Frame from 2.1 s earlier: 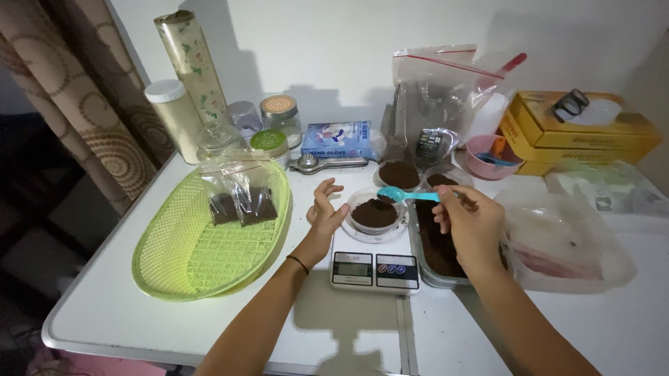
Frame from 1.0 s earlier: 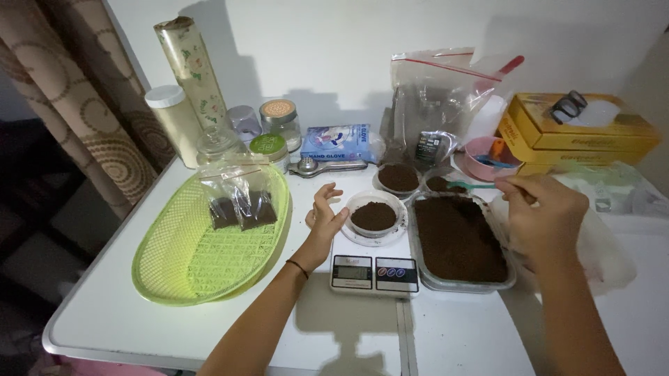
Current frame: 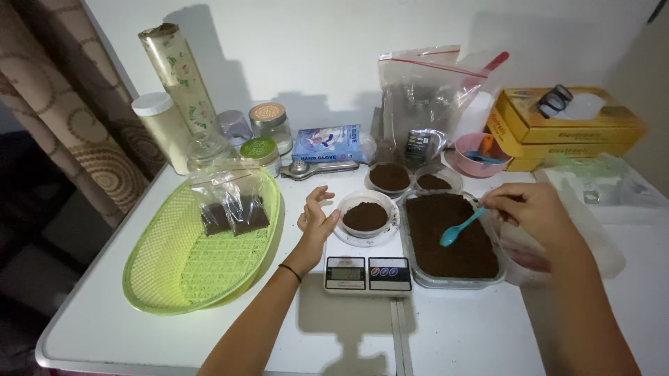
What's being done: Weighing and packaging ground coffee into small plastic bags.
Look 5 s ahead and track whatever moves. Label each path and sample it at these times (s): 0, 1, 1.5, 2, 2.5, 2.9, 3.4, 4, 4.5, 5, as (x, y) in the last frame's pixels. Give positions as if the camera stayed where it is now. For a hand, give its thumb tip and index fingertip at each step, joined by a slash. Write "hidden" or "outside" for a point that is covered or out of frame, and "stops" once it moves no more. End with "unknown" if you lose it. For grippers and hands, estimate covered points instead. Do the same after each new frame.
turquoise plastic spoon: (461, 227) (473, 222) (462, 203) (457, 207) (443, 187) (373, 205) (373, 207) (366, 209) (396, 186) (390, 185)
left hand: (337, 211)/(326, 186) (335, 210)/(324, 185) (335, 210)/(325, 185) (355, 223)/(334, 192) (361, 238)/(336, 192) (372, 242)/(342, 189) (374, 242)/(339, 188) (374, 240)/(338, 186) (350, 211)/(330, 186) (322, 201)/(326, 184)
right hand: (492, 203)/(484, 204) (496, 197)/(492, 198) (498, 184)/(493, 181) (462, 200)/(463, 204) (458, 183)/(458, 184) (381, 205)/(378, 207) (385, 202)/(379, 203) (384, 201)/(376, 205) (415, 181)/(412, 180) (412, 182)/(408, 181)

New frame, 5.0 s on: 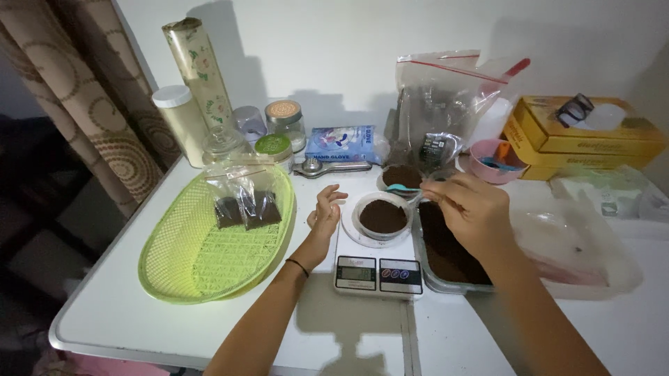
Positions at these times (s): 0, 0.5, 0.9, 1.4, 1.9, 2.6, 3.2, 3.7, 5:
turquoise plastic spoon: (406, 189) (405, 191) (443, 192) (464, 199) (426, 191) (439, 179) (456, 190) (439, 225) hidden
left hand: (335, 202)/(338, 186) (340, 203)/(340, 188) (342, 205)/(341, 189) (344, 205)/(343, 189) (347, 206)/(344, 190) (346, 212)/(344, 190) (347, 212)/(345, 191) (348, 207)/(344, 190) (390, 231)/(375, 198)
right hand: (428, 187)/(424, 186) (431, 187)/(426, 187) (461, 175)/(466, 178) (473, 187)/(477, 192) (458, 186)/(453, 184) (472, 174)/(477, 170) (484, 175)/(490, 171) (446, 212)/(437, 213) (417, 194)/(429, 184)

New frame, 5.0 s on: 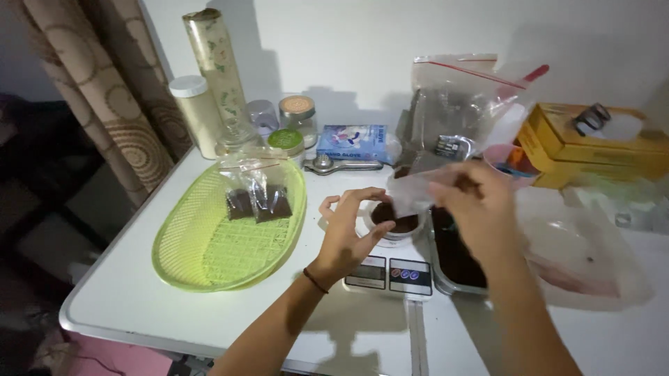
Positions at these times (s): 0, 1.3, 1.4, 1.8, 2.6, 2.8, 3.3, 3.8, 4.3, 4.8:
small clear zip bag: (415, 191) (363, 196) (360, 195) (345, 185) (341, 188) (360, 195) (363, 199) (368, 214) (363, 208) (372, 183)
left hand: (399, 227)/(385, 193) (375, 216)/(365, 205) (376, 213)/(366, 204) (376, 221)/(373, 207) (361, 211)/(358, 230) (383, 234)/(382, 247) (371, 230)/(391, 220) (364, 230)/(365, 190) (360, 205)/(348, 183) (356, 196)/(336, 158)
right hand: (428, 190)/(440, 180) (363, 218)/(359, 198) (366, 217)/(360, 197) (381, 213)/(369, 192) (371, 213)/(371, 197) (377, 207)/(374, 202) (378, 212)/(377, 208) (390, 207)/(382, 200) (383, 209)/(381, 203) (394, 203)/(389, 183)

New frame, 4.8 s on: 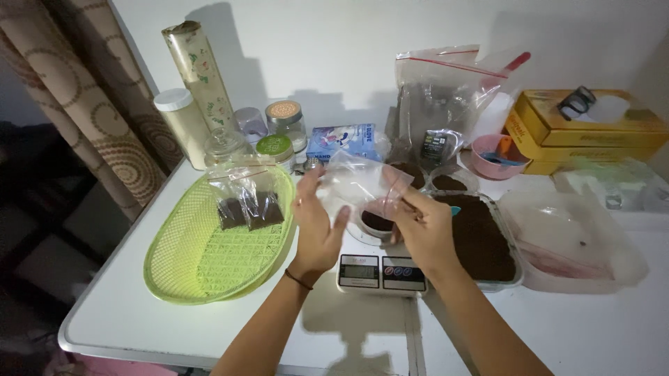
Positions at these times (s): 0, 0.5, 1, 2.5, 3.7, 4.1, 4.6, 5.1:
turquoise plastic spoon: (455, 211) (455, 211) (455, 211) (443, 215) (430, 191) (399, 216) (395, 201) (359, 214)
small clear zip bag: (361, 186) (365, 194) (357, 205) (338, 216) (338, 215) (346, 220) stops
left hand: (344, 200)/(324, 163) (319, 193)/(296, 178) (363, 225)/(369, 193) (350, 210)/(339, 193) (357, 216)/(348, 201) (364, 226)/(356, 207) (360, 222)/(348, 203) (359, 221)/(345, 201)
right hand: (383, 205)/(378, 186) (405, 212)/(396, 175) (365, 217)/(365, 228) (453, 207)/(452, 199) (462, 188)/(465, 180) (419, 210)/(420, 203) (434, 194)/(432, 190) (377, 215)/(378, 208)

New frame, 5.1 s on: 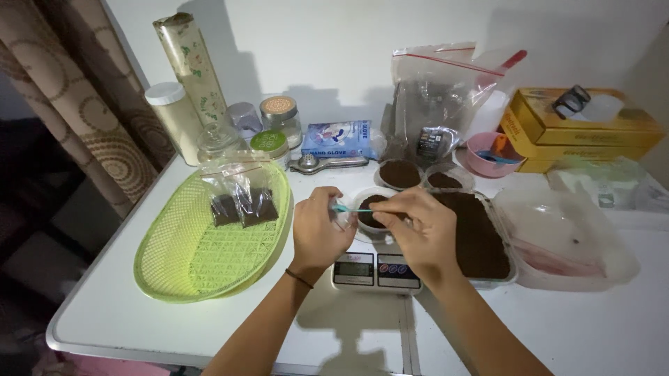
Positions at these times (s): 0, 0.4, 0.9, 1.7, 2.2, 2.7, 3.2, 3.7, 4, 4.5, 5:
turquoise plastic spoon: (354, 210) (402, 183) (400, 194) (403, 193) (361, 211) (372, 207) (400, 191) (389, 208) (398, 194) (352, 207) (391, 200)
right hand: (372, 210)/(373, 203) (427, 186)/(431, 179) (418, 194)/(419, 187) (441, 185)/(438, 183) (378, 212)/(379, 202) (400, 201)/(400, 198) (420, 194)/(420, 185) (411, 202)/(412, 198) (433, 189)/(432, 186) (371, 211)/(378, 202) (409, 199)/(411, 193)

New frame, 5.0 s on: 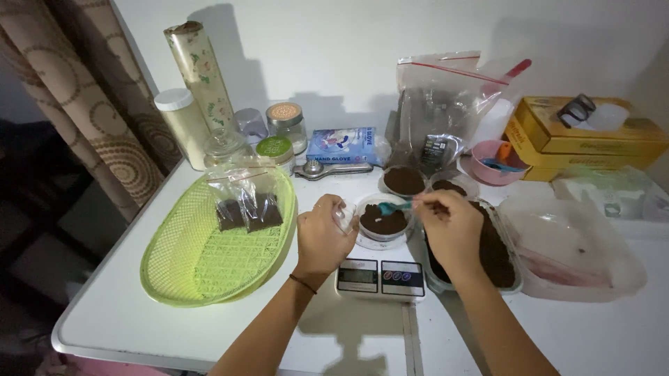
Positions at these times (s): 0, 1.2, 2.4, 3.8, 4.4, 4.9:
turquoise plastic spoon: (397, 207) (371, 206) (402, 202) (403, 212) (368, 219) (399, 201)
left hand: (356, 222)/(344, 209) (360, 223)/(343, 207) (360, 224)/(346, 210) (364, 228)/(347, 212) (370, 229)/(350, 214) (364, 229)/(348, 215)
right hand: (416, 207)/(418, 201) (403, 207)/(405, 199) (440, 195)/(437, 195) (434, 204)/(434, 203) (393, 214)/(392, 207) (420, 202)/(422, 196)

